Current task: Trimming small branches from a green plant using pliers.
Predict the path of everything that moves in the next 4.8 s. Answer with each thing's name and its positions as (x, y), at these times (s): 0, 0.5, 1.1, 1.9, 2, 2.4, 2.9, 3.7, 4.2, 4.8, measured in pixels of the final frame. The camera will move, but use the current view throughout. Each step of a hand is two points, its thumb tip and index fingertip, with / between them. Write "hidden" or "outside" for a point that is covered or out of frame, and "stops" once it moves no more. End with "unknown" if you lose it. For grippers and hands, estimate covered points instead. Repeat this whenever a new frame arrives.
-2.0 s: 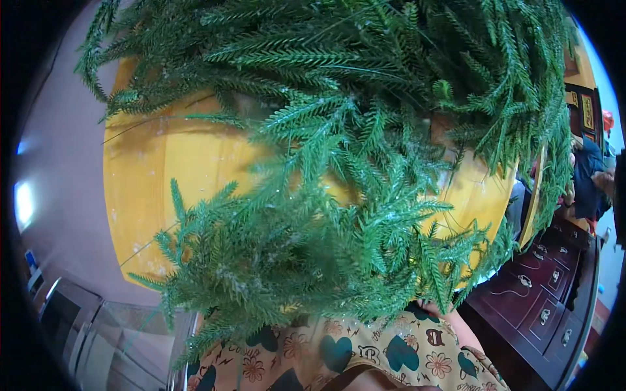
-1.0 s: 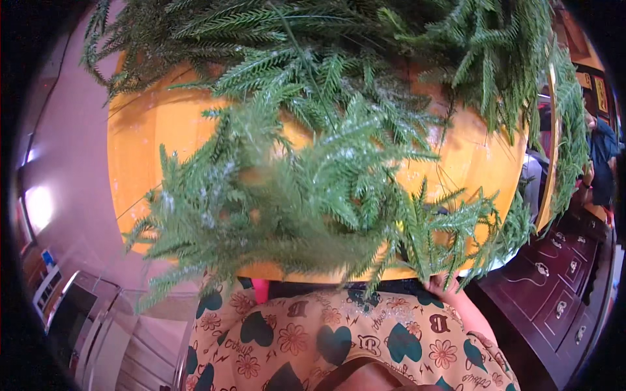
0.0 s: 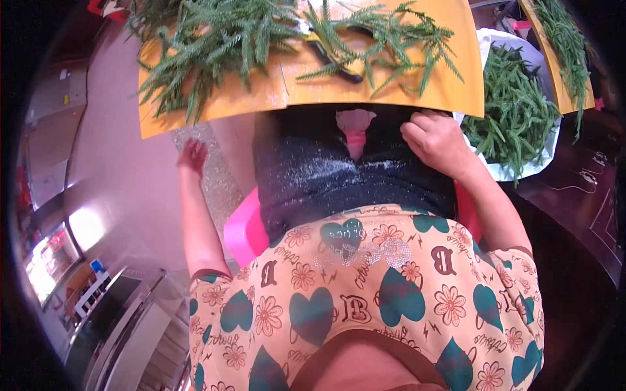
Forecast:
yellow wooden table: (298, 24) (298, 24) (313, 38) (304, 51) (304, 50) (310, 45) (311, 41) (317, 45) stops
left hand: (185, 145)/(191, 140) (110, 117)/(125, 105) (152, 93)/(150, 96) (156, 95)/(155, 97) (156, 95)/(156, 98) (165, 94)/(164, 99) (189, 116)/(185, 127) (193, 113)/(193, 124) (198, 108)/(202, 121) (189, 117)/(194, 124)
right hand: (412, 134)/(411, 132) (468, 64)/(477, 49) (433, 59)/(433, 51) (428, 61)/(429, 55) (428, 61)/(429, 55) (443, 60)/(444, 47) (474, 75)/(473, 62) stops

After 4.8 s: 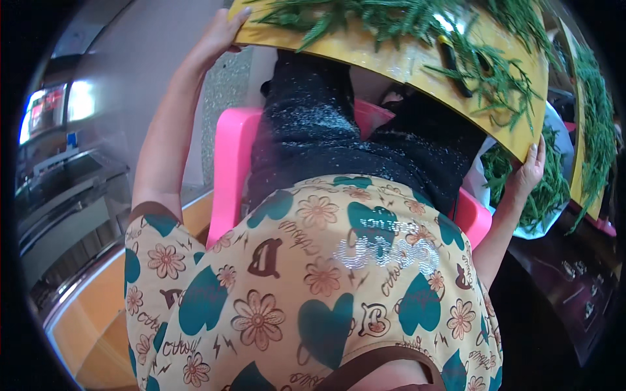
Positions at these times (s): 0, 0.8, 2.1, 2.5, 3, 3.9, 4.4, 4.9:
yellow wooden table: (411, 24) (435, 29) stops
black shoe: hidden hidden (256, 74) (289, 64) hidden hidden hidden hidden
left hand: (245, 11)/(242, 24) (271, 57)/(272, 57) (249, 79)/(252, 85) (293, 75)/(289, 76) (297, 52)/(303, 56) (293, 17)/(298, 17) (258, 10)/(265, 9) (282, 18)/(288, 16)
right hand: (533, 142)/(537, 133) (520, 187)/(510, 184) (500, 222)/(499, 221) (502, 219)/(501, 219) (504, 206)/(504, 202) (486, 150)/(486, 145) (485, 151)/(486, 144) (484, 157)/(484, 154)

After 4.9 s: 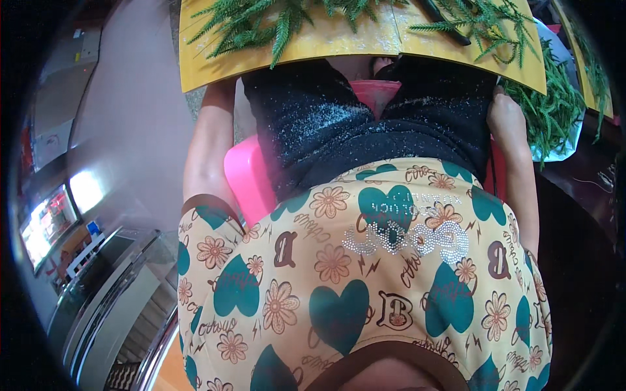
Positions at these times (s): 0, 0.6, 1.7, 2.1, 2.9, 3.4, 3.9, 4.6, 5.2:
yellow and black pliers: (430, 8) (430, 8) (430, 8) (430, 8) (430, 8) (430, 8) (430, 8) outside (465, 5)
pink plastic chair: (248, 176) (248, 176) (244, 180) (251, 152) (268, 146) stops
left hand: (230, 34)/(236, 29) (227, 53)/(233, 42) (247, 188)/(239, 178) (251, 173)/(245, 161) (254, 163)/(247, 155) (254, 162)/(248, 156) (253, 162)/(246, 155) outside outside
right hand: (497, 99)/(495, 96) (485, 108)/(482, 103) (490, 170)/(492, 163) (500, 134)/(504, 128) (497, 13)/outside unknown

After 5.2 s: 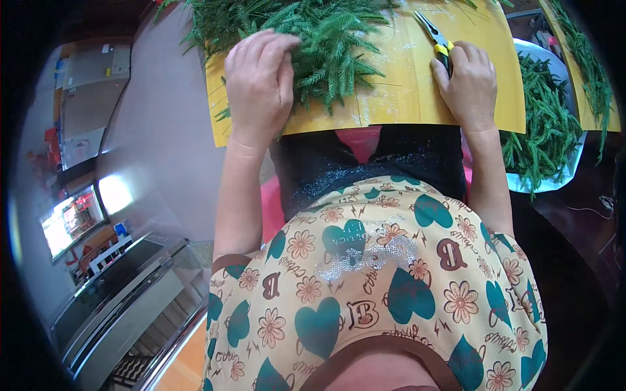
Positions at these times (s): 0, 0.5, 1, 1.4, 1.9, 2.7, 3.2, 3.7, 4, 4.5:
thin green sprig: hidden hidden (393, 53) (405, 39) (408, 55) (349, 117) (355, 125) (350, 122) (370, 128) (333, 123)
left hand: (295, 55)/(295, 45) (336, 53)/(336, 42) (350, 107)/(360, 100) (347, 89)/(345, 78) (345, 88)/(332, 74) (350, 122)/(346, 117) (348, 147)/(352, 133) (334, 123)/(354, 131) (363, 149)/(371, 158) (323, 135)/(337, 141)
right hand: (439, 60)/(453, 55) (439, 53)/(445, 47) (406, 72)/(409, 50) (421, 64)/(421, 55) (424, 81)/(419, 75) (359, 168)/(353, 163) (377, 110)/(369, 87) (369, 112)/(372, 102) (368, 116)/(366, 108) (437, 66)/(454, 61)

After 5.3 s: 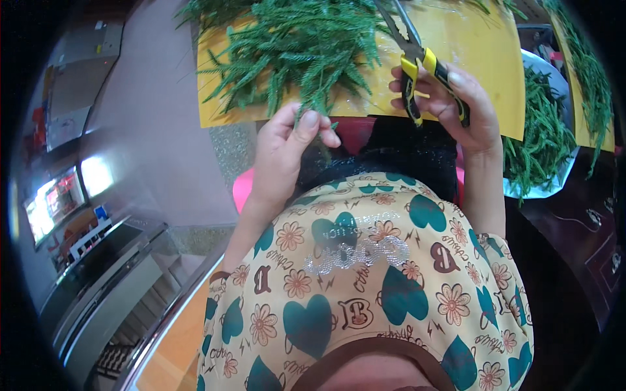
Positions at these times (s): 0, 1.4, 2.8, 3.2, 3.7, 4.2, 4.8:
yellow and black pliers: (418, 61) (350, 114) (354, 120) (348, 132) (347, 122) (346, 128) (345, 131)
thin green sprig: (315, 106) (316, 127) (326, 123) (320, 128) (325, 130) (318, 126) (316, 129)
left hand: (311, 114)/(324, 121) (313, 135)/(311, 128) (335, 143)/(339, 135) (334, 150)/(334, 140) (336, 139)/(336, 132) (328, 147)/(330, 138) (325, 149)/(325, 139)
right hand: (454, 76)/(411, 65) (372, 143)/(385, 134) (364, 126)/(373, 115) (358, 140)/(364, 126) (355, 132)/(356, 111) (366, 126)/(349, 102) (362, 132)/(348, 108)

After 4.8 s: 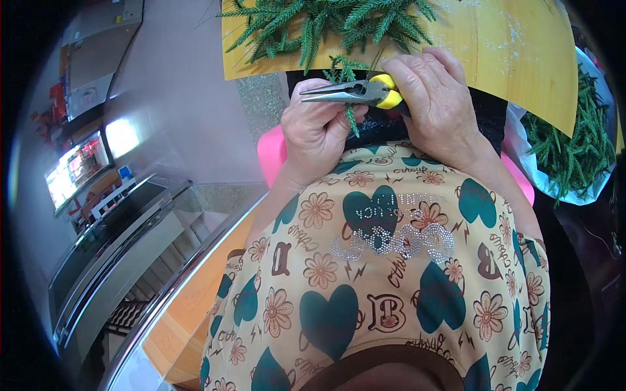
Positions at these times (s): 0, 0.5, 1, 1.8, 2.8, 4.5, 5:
yellow and black pliers: (383, 92) (393, 88) (412, 82) (571, 40) (509, 21) (481, 27) (477, 27)
thin green sprig: (347, 86) (362, 88) (383, 107) (527, 46) (508, 25) stops
left hand: (357, 111)/(357, 98) (372, 107)/(372, 107) (365, 101)/(374, 125) (493, 67)/(506, 56) outside outside outside
right hand: (404, 94)/(388, 61) (403, 98)/(395, 68) (415, 86)/(413, 60) (562, 37)/(545, 13) (505, 37)/(470, 9) (465, 51)/(441, 32) (462, 53)/(442, 35)

